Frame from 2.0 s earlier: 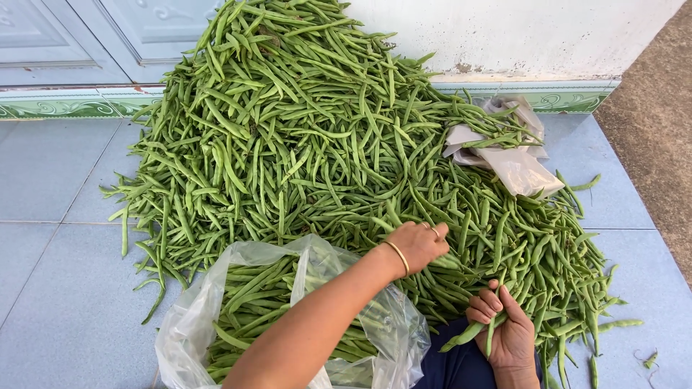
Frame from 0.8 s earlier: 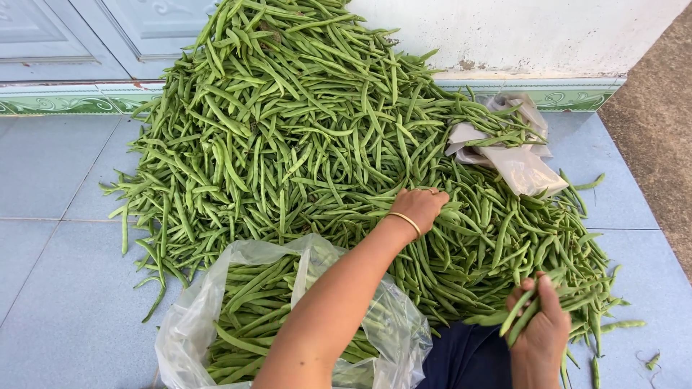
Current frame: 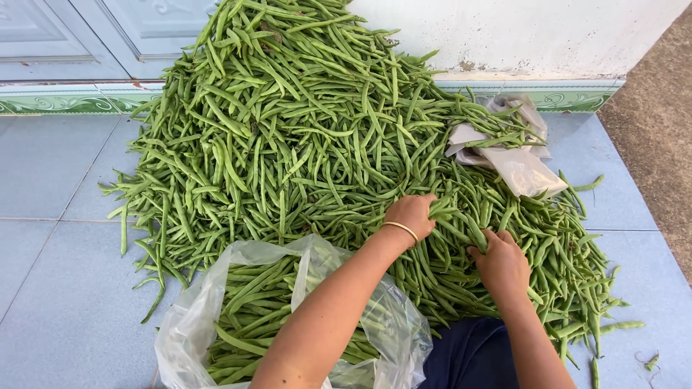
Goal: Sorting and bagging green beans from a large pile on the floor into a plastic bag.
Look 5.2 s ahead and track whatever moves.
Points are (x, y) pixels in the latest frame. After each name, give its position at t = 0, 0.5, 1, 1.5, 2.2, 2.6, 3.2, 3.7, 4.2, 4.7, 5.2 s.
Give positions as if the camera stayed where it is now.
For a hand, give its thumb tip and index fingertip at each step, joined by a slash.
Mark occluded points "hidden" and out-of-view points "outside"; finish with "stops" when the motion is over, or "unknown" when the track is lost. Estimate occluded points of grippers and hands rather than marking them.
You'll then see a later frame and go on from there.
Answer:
bunch of green beans: (422, 213) (421, 231) (410, 207) (405, 216) (441, 260) (425, 280) (418, 270) (411, 226) (415, 227) (413, 195) (388, 221)
bunch of green beans: (482, 240) (596, 303) (493, 332) (488, 349) (473, 319) (469, 324) (509, 332) (486, 347) (487, 346) (453, 287) (445, 270)
left hand: (431, 219)/(431, 204) (436, 230)/(435, 232) (418, 212)/(418, 204) (426, 227)/(407, 217) (460, 249)/(455, 247) (449, 276)/(444, 268) (435, 270)/(432, 262) (416, 224)/(417, 231) (430, 241)/(420, 235) (415, 206)/(410, 181) (386, 227)/(394, 219)
right hand: (471, 251)/(480, 238) (613, 281)/(623, 288) (531, 296)/(519, 292) (506, 303)/(491, 297) (458, 295)/(452, 288) (441, 314)/(439, 303) (530, 295)/(518, 280) (499, 299)/(490, 292) (501, 299)/(491, 291) (432, 275)/(428, 273) (419, 265)/(427, 262)

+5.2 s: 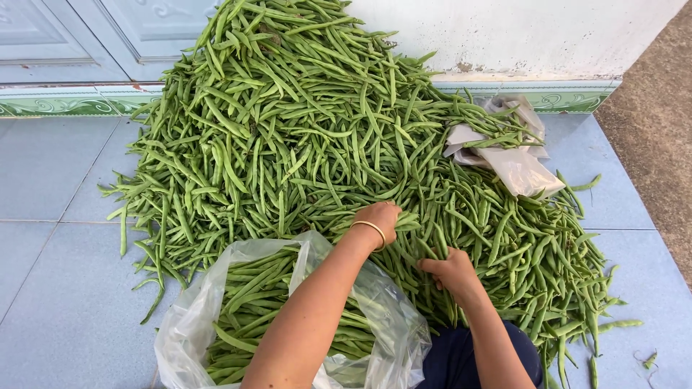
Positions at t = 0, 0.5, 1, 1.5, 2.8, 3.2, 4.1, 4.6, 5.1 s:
clear plastic bag of beans: (290, 316) (290, 316) (290, 316) (290, 316) (290, 316) (290, 316) (304, 318) (306, 319) (309, 321)
bunch of green beans: (389, 221) (397, 218) (387, 247) (385, 238) (379, 211) (392, 202) (288, 233) (306, 236) (356, 363)
bunch of green beans: (446, 270) (523, 263) (431, 248) (484, 277) (424, 239) (422, 229) (326, 323) (342, 328) hidden
left hand: (388, 228)/(395, 220) (401, 224)/(398, 221) (379, 254)/(392, 250) (386, 249)/(390, 239) (386, 219)/(377, 204) (409, 211)/(405, 208) (309, 220)/(315, 224) (325, 238)/(329, 230) (387, 382)/(374, 337)
right hand: (420, 265)/(428, 263) (508, 234)/(513, 234) (418, 257)/(431, 243) (465, 259)/(464, 260) (416, 243)/(423, 235) (417, 238)/(430, 231) (298, 333)/(305, 306) (347, 386)/(338, 330) (417, 368)/(419, 335)

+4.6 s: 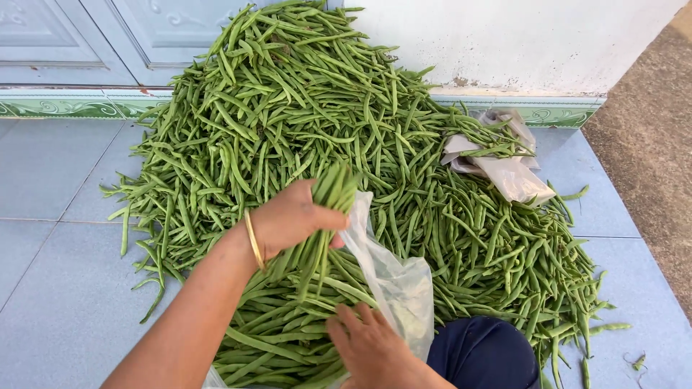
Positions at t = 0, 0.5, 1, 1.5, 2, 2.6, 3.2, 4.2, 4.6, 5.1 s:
bunch of green beans: (319, 227) (358, 360) hidden hidden hidden hidden hidden hidden hidden hidden
small bunch of green beans: hidden hidden hidden hidden hidden hidden (386, 220) (436, 232) (422, 236) (435, 235)
small bunch of green beans: hidden hidden hidden (456, 256) (480, 259) (443, 248) (410, 239) (454, 256) (459, 257) (454, 277)
left hand: (337, 229)/(341, 221) (389, 379)/(376, 335) (394, 352)/(391, 361) (403, 218)/(396, 217) (417, 231)/(412, 230) (383, 227)/(377, 228) (392, 228)/(389, 225) (444, 239)/(447, 243) (433, 242)/(444, 239) (442, 253)/(437, 252)
right hand: (350, 381)/(342, 326) (419, 362)/(421, 329) (407, 309)/(398, 320) (469, 247)/(467, 250) (478, 257)/(475, 254) (434, 255)/(446, 255) (399, 245)/(402, 244) (447, 236)/(443, 237) (455, 256)/(445, 244) (452, 278)/(440, 269)

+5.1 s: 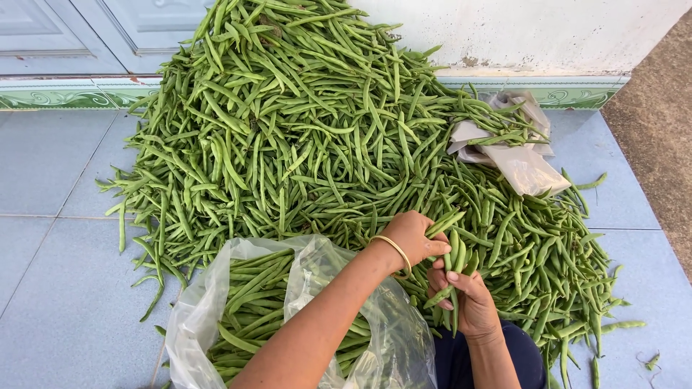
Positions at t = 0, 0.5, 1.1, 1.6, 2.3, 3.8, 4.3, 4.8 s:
small bunch of green beans: (435, 230) (441, 242) outside (222, 356) (423, 313) (390, 209) (373, 224) (379, 202)
small bunch of green beans: (454, 276) (470, 281) (486, 281) (414, 238) (487, 299) stops
left hand: (441, 250)/(437, 248) (432, 277)/(422, 273) (103, 326)/(125, 317) unknown
right hand: (452, 276)/(438, 266) (454, 292)/(449, 279) (479, 266)/(470, 257) (400, 247)/(411, 252) (501, 280)/(494, 279) (499, 277)/(494, 271) (496, 271)/(489, 272) (495, 272)/(491, 274)

